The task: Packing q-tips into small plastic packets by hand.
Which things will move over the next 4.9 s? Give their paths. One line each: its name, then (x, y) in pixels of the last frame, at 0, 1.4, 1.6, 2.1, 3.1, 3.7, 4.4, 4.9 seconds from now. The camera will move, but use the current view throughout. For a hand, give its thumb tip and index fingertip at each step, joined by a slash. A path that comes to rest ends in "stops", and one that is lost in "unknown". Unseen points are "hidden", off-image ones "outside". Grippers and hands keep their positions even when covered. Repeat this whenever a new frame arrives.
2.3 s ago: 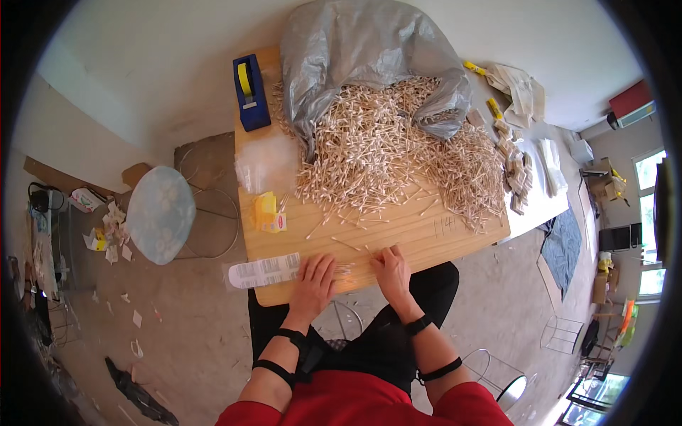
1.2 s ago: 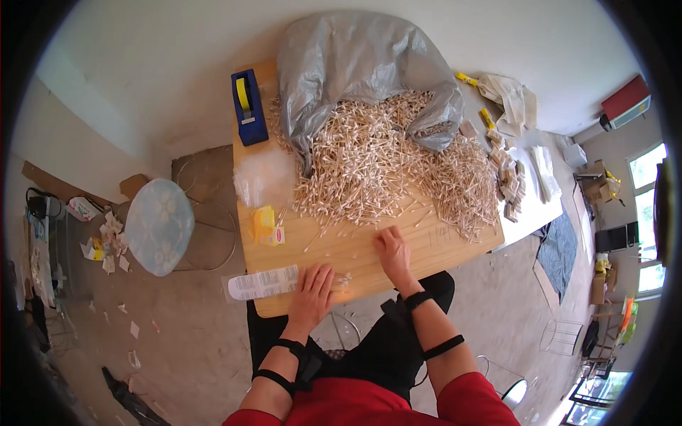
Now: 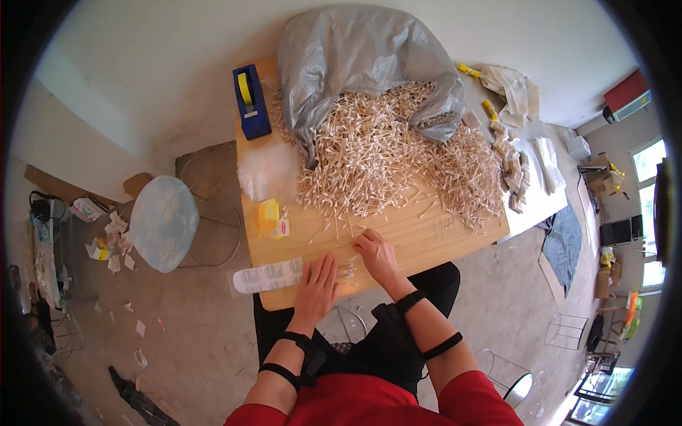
left hand: (335, 287)/(333, 262) (332, 267)/(316, 240) (328, 278)/(318, 246) (336, 269)/(315, 246) (338, 284)/(328, 255) (345, 301)/(347, 270) (332, 280)/(314, 249) (326, 262)/(313, 242)
right hand: (357, 247)/(356, 245) (356, 265)/(353, 249) (359, 268)/(354, 254) (351, 264)/(348, 250) (364, 279)/(370, 279) (376, 282)/(378, 278) (359, 269)/(363, 257) (350, 260)/(346, 249)

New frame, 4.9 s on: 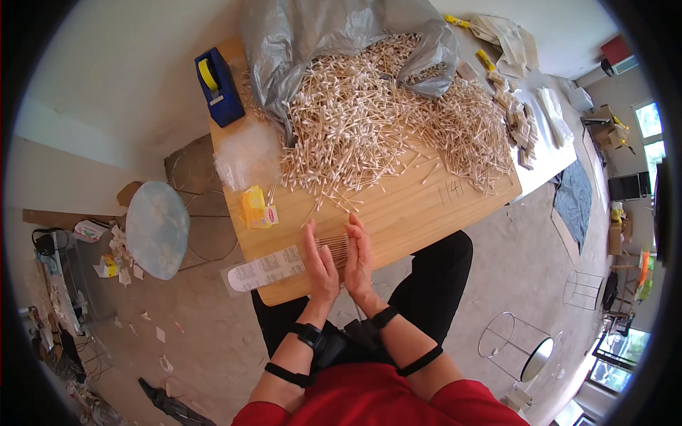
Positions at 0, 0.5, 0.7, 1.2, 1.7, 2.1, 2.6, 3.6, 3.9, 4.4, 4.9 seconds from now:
small clear plastic packet: (246, 276) (246, 276) (246, 276) (246, 276) (246, 276) (246, 276) (246, 276) (245, 274) (254, 270) (258, 268) (253, 271)
small bunch of q-tips: (334, 249) (335, 248) (335, 245) (332, 248) (339, 247) (293, 259) (292, 258) (294, 255) (295, 255) (296, 255) (286, 258)
left hand: (325, 245)/(308, 224) (334, 267)/(316, 230) (350, 294)/(343, 250) (325, 259)/(297, 234) (329, 243)/(315, 223) (286, 259)/(271, 241) (299, 304)/(274, 283) (275, 275)/(263, 274) (279, 265)/(267, 264) (276, 261)/(270, 264) (271, 269)/(268, 273)
right hand: (351, 239)/(346, 227) (365, 251)/(359, 238) (364, 265)/(359, 247) (363, 249)/(361, 229) (349, 237)/(340, 224) (305, 247)/(295, 237) (302, 275)/(290, 248) (302, 265)/(291, 243) unknown

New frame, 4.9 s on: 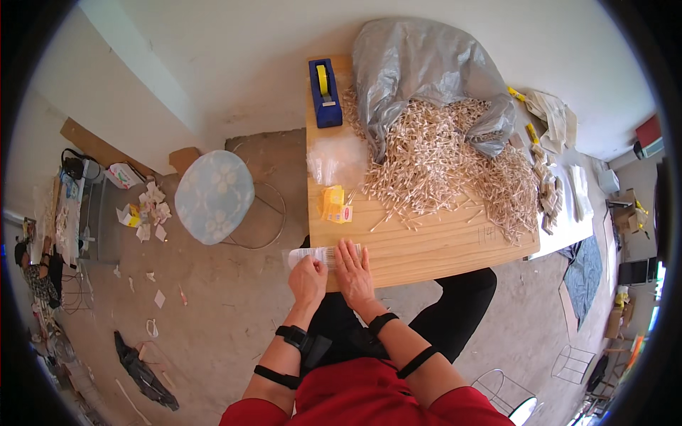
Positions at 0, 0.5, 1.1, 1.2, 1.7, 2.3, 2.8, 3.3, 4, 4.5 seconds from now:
small bunch of q-tips: (336, 258) (327, 259) (320, 262) (325, 262) (320, 261) stops
small yellow paper label: hidden hidden hidden hidden hidden (348, 212) (354, 214) (339, 257) (334, 262) (327, 260)
left hand: (321, 263)/(316, 266) (312, 262)/(304, 258) (305, 254)/(308, 258) (305, 256)/(311, 260) (302, 253)/(309, 259) (286, 265)/(292, 261) (273, 280)/(271, 274) (288, 263)/(280, 261) (304, 260)/(307, 263) (305, 261)/(306, 266)
right hand: (340, 272)/(338, 248) (331, 272)/(328, 248) (332, 257)/(330, 235) (342, 254)/(339, 235) (334, 254)/(331, 239) (344, 212)/(360, 202) (364, 213)/(365, 215) (342, 257)/(343, 254) (338, 260)/(339, 253) (333, 255)/(336, 249)

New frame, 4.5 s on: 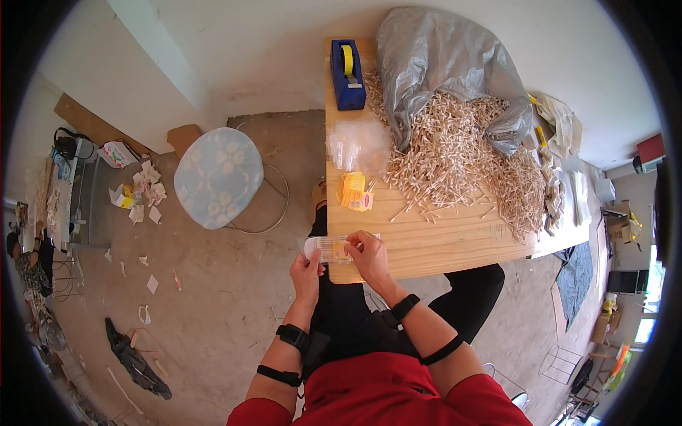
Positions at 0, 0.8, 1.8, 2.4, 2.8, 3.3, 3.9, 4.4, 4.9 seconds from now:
small yellow paper label: (340, 249) (334, 250) (329, 252) (328, 249) stops
left hand: (317, 249)/(318, 255) (306, 241)/(313, 248) (315, 242)/(316, 245) (314, 242)/(316, 246) (308, 241)/(313, 251) (311, 243)/(315, 250) (287, 252)/(283, 242) (375, 270)/(376, 259) (388, 260)/(389, 252)
right hand: (348, 245)/(350, 238) (363, 238)/(359, 243) (349, 237)/(347, 250) (351, 232)/(348, 242) (357, 240)/(355, 226) (350, 243)/(345, 230) (376, 226)/(383, 223) (414, 227)/(418, 228) (409, 245)/(412, 244)

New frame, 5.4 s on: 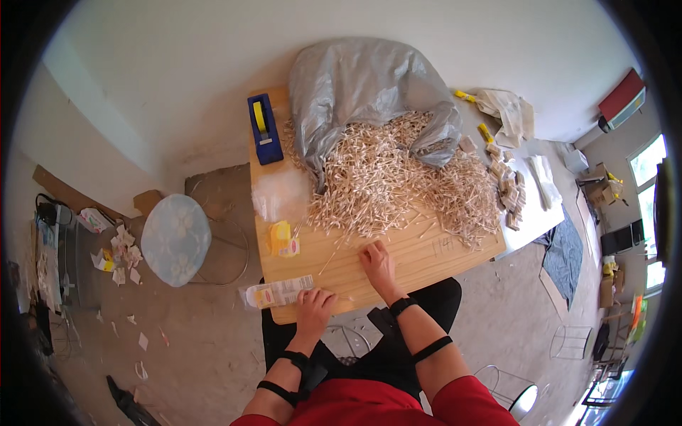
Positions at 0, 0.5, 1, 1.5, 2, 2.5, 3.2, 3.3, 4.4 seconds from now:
left hand: (332, 304)/(335, 297) (334, 307)/(331, 299) (335, 306)/(335, 287) stops
right hand: (361, 253)/(363, 251) (351, 274)/(353, 268) (332, 268)/(330, 262) (365, 256)/(367, 248) (354, 273)/(358, 272) (349, 246)/(358, 251) (342, 273)/(344, 268) (341, 273)/(342, 269) (372, 263)/(375, 256)

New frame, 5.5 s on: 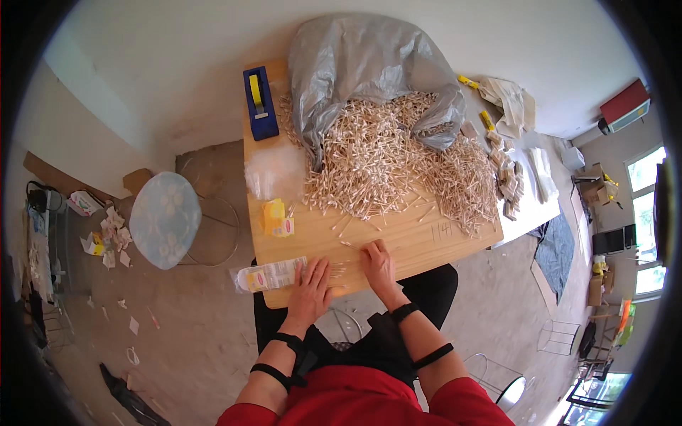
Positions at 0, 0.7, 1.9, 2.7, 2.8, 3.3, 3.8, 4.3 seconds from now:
small bunch of q-tips: (336, 273) (336, 271) (330, 269) (327, 267) (327, 269) (327, 263) (326, 263) (311, 269)
left hand: (330, 291)/(328, 265) (329, 293)/(327, 265) (332, 286)/(311, 253) (317, 266)/(293, 243) (328, 279)/(305, 248) (319, 258)/(305, 239) (318, 259)/(308, 240) (304, 263)/(295, 245)
right hand: (361, 251)/(363, 250) (339, 238)/(337, 237) (347, 257)/(346, 254) (354, 260)/(352, 246) (356, 262)/(352, 248) (340, 252)/(336, 240) (339, 249)/(333, 239) (323, 258)/(315, 248)

